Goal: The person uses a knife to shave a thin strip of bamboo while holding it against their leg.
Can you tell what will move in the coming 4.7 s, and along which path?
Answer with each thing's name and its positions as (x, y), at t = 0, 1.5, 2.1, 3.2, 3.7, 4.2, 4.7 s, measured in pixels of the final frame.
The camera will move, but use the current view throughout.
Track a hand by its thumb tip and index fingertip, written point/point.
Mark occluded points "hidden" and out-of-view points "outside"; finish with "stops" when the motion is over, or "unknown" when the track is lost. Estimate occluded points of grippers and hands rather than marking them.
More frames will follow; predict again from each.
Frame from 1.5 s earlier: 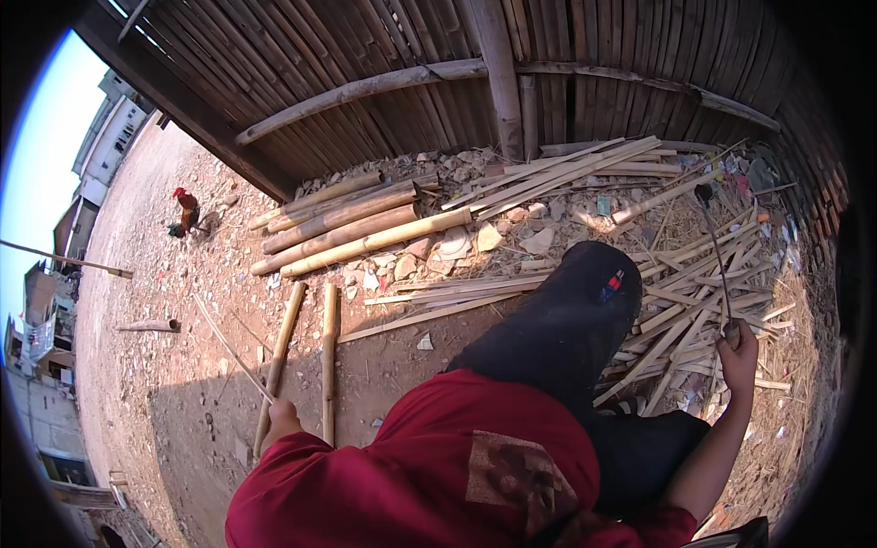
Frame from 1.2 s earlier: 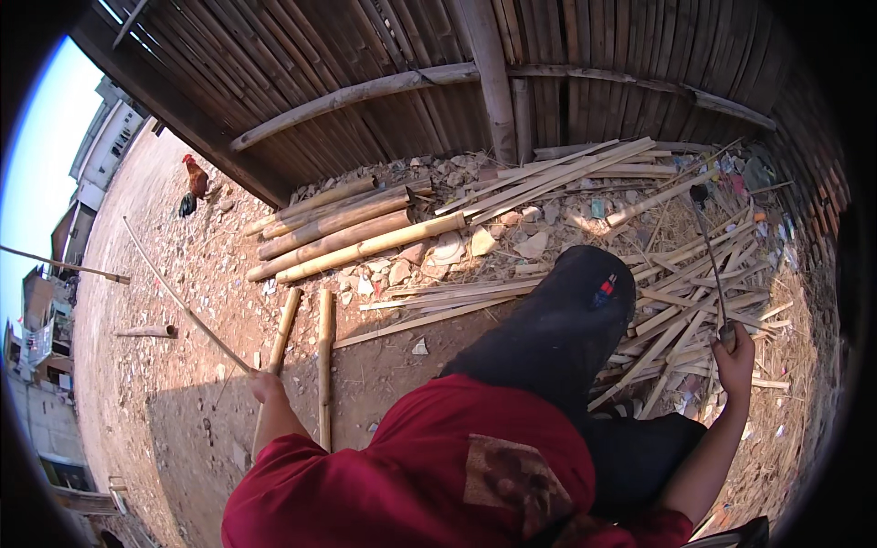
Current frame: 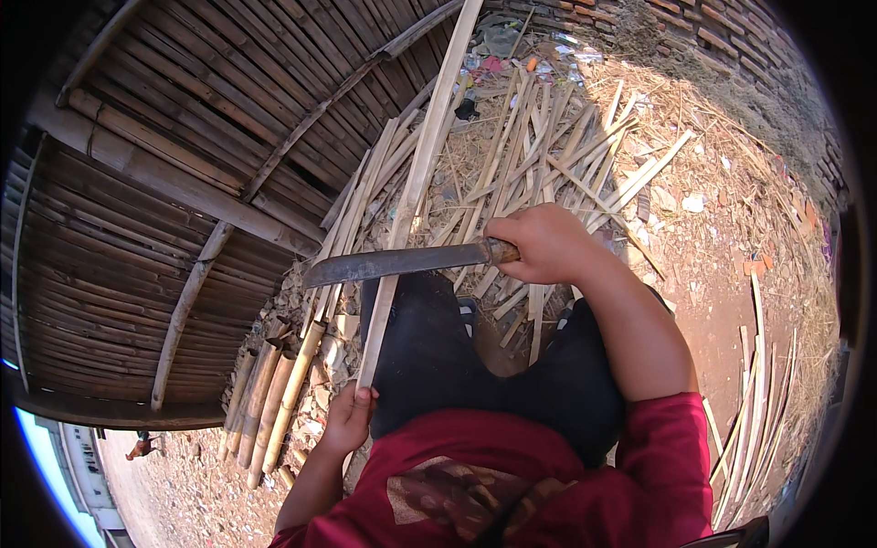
machete with wooden handle: (411, 259) (451, 257) (501, 129) (509, 151) (506, 144) (507, 149) (522, 146)
long thin bamboo strip: (404, 219) (473, 217) (491, 206) (495, 214) stops
left hand: (363, 389)/(372, 396) (375, 395)/(370, 401) (375, 377)/(357, 369) unknown
right hand: (503, 261)/(503, 239) (530, 258)/(527, 237) (518, 217)/(515, 200) (496, 195)/(502, 198) (497, 196)/(502, 198) (497, 198)/(503, 200) (506, 198)/(509, 197)

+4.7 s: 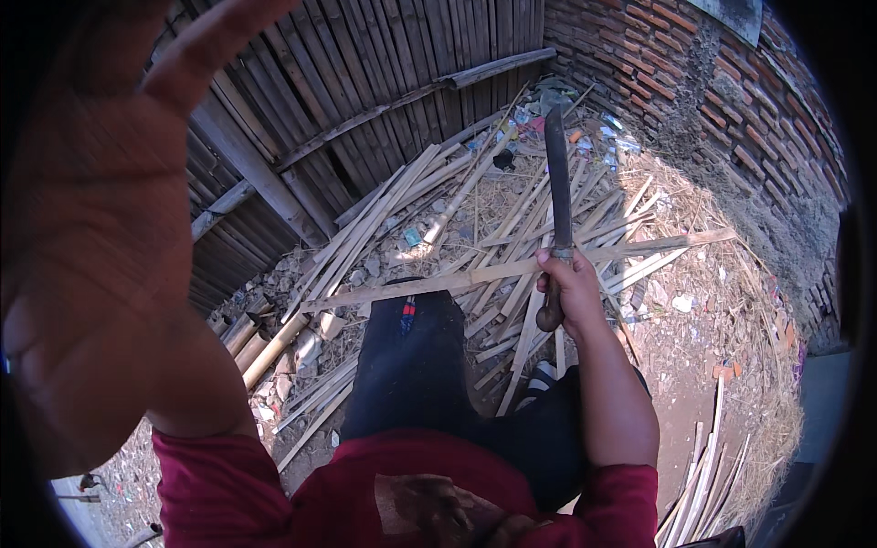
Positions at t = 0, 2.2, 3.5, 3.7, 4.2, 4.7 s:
machete with wooden handle: (560, 212) (536, 214) (475, 297) (505, 238) (474, 243) (439, 275)
long thin bamboo strip: (521, 267) (513, 281) (486, 256) (480, 250) (476, 254) (469, 244)
left hand: outside (55, 433)/(178, 144) (355, 383)/(349, 383) (355, 382)/(347, 381) (346, 377)/(337, 389) (346, 383)/(336, 394)
right hand: (534, 254)/(534, 253) (528, 271)/(526, 269) (541, 328)/(548, 308) (545, 298)/(557, 285) (525, 299)/(529, 281) (518, 303)/(519, 287)

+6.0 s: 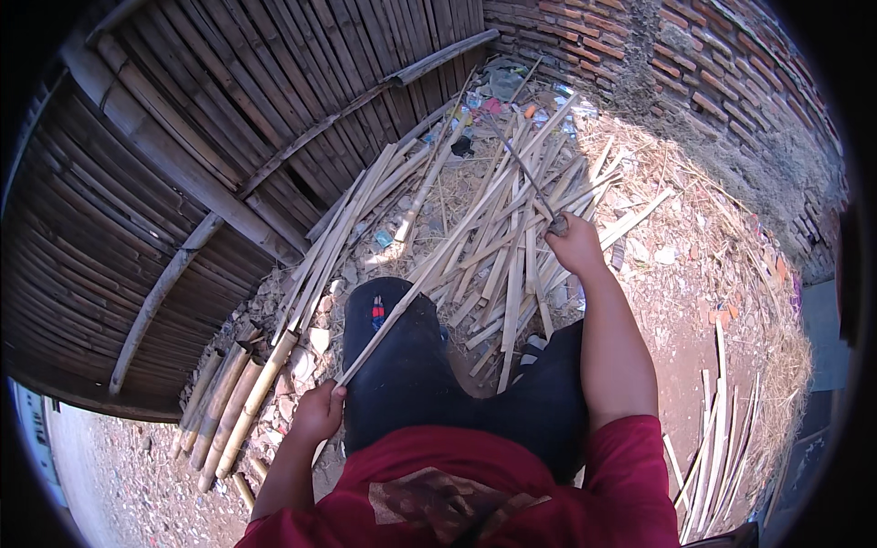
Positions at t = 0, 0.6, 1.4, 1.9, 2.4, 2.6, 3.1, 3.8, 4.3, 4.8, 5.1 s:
machete with wooden handle: (533, 184) (478, 221) (538, 167) (537, 170) (530, 173) (533, 175) (511, 172) (452, 247) (431, 260) (430, 280) (466, 217)
long thin bamboo strip: (455, 236) (452, 264) outside outside outside (132, 544) (207, 238) (462, 246) (445, 265) (450, 256) (445, 253)
left hand: (345, 386)/(337, 397) (353, 382)/(349, 389) outside outside outside (196, 528)/(203, 529) (250, 389)/(268, 398) (354, 391)/(352, 406) (336, 414)/(333, 425) (335, 409)/(328, 417) (328, 404)/(324, 411)
right hand: (545, 236)/(555, 223) (533, 251)/(542, 237) (559, 232)/(570, 227) (559, 234)/(570, 232) (557, 238)/(567, 233) (558, 239)/(569, 234) (539, 237)/(553, 228) (512, 280)/(521, 262) (499, 289)/(507, 270) (509, 282)/(511, 268) (523, 258)/(526, 246)

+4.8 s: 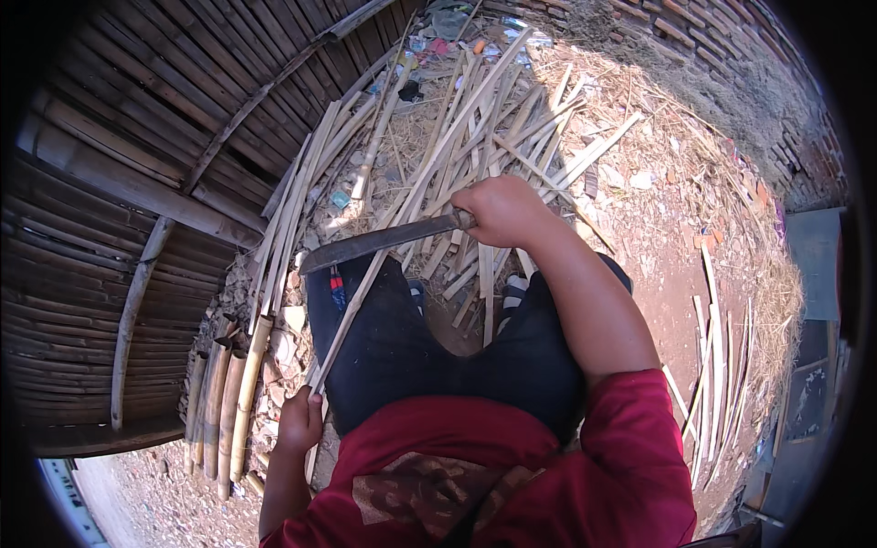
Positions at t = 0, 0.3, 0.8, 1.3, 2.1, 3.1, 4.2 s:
machete with wooden handle: (386, 237) (415, 162) (415, 162) (417, 157) (422, 162) (399, 197) (416, 169)
long thin bamboo strip: (407, 207) (401, 204) (398, 207) (396, 208) (397, 213) (410, 238) (397, 215)
left hand: (318, 394)/(314, 403) (311, 390)/(308, 397) (302, 390)/(297, 395) (300, 388)/(295, 391) (292, 402)/(290, 402) (296, 398)/(280, 396) (311, 399)/(310, 418)
right hand: (473, 225)/(474, 209) (486, 197)/(488, 183) (489, 195)/(490, 183) (493, 191)/(492, 181) (498, 191)/(497, 174) (474, 216)/(482, 194) (484, 205)/(484, 188)

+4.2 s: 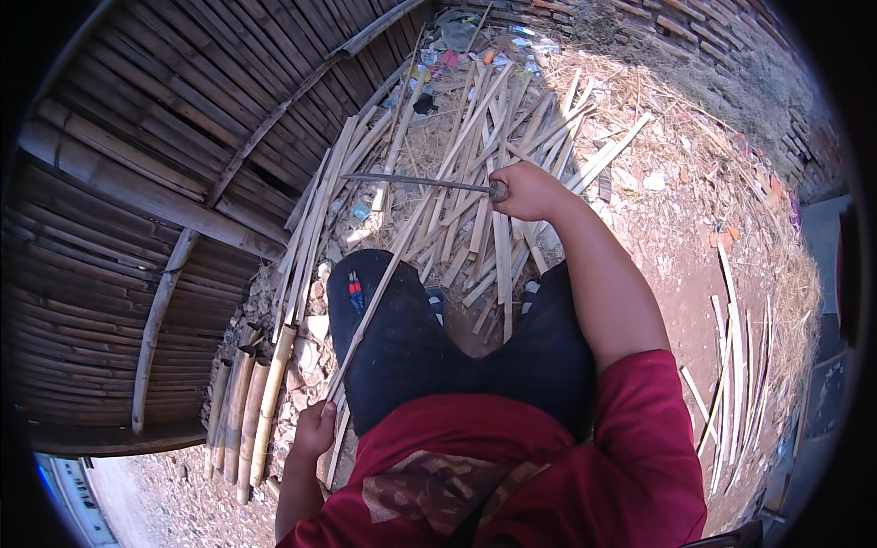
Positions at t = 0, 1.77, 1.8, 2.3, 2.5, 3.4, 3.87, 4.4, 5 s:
machete with wooden handle: (425, 181) (402, 222) (400, 239) (402, 249) (426, 170) (408, 233) (402, 242) (405, 258) (405, 228)
long thin bamboo strip: (411, 226) (398, 219) (400, 222) (406, 223) (398, 227) (409, 238) (405, 232) (396, 233) (393, 231)
left hand: (331, 404)/(330, 424) (324, 402)/(322, 420) (325, 403)/(322, 421) (323, 402)/(321, 418) (317, 399)/(316, 413) (314, 410)/(311, 423) stops
right hand: (491, 212)/(491, 196) (486, 224)/(480, 210) (483, 229)/(477, 216) (484, 228)/(477, 217) (495, 200)/(492, 192) (489, 208)/(485, 194) (482, 220)/(482, 203) (481, 228)/(482, 212) (479, 229)/(486, 208)

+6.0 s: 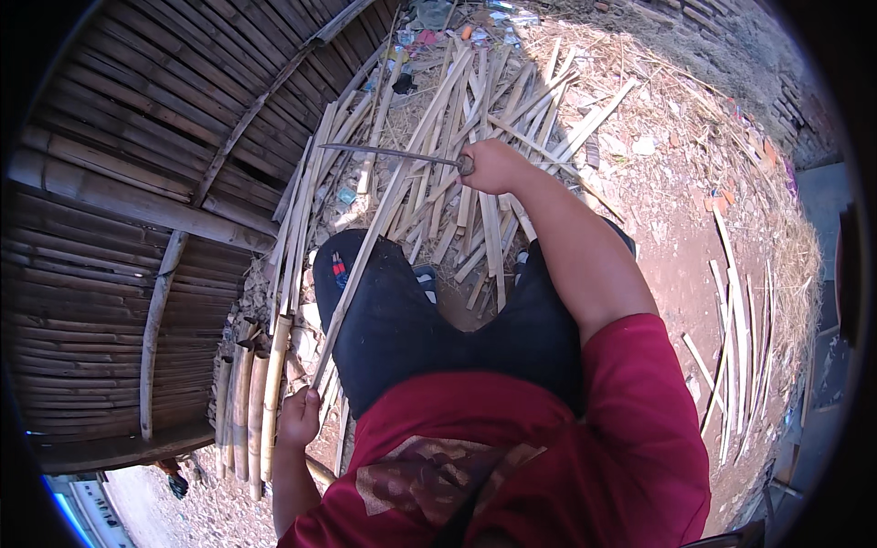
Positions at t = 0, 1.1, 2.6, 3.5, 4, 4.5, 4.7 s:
machete with wooden handle: (397, 153) (405, 146) (418, 134) (450, 98) (401, 158) (379, 189) (397, 148)
long thin bamboo strip: (381, 212) (388, 223) (383, 217) (379, 222) (375, 220) (402, 192) (400, 187)
left hand: (313, 392)/(315, 409) (307, 391)/(308, 410) (306, 399)/(306, 416) (303, 406)/(302, 422) (307, 405)/(308, 420) (329, 386)/(333, 408) (333, 377)/(339, 398)
right hand: (464, 185)/(463, 171) (475, 168)/(473, 151) (495, 153)/(487, 141) (502, 143)/(504, 130) (477, 164)/(474, 150) (467, 176)/(463, 165) (478, 166)/(474, 154)

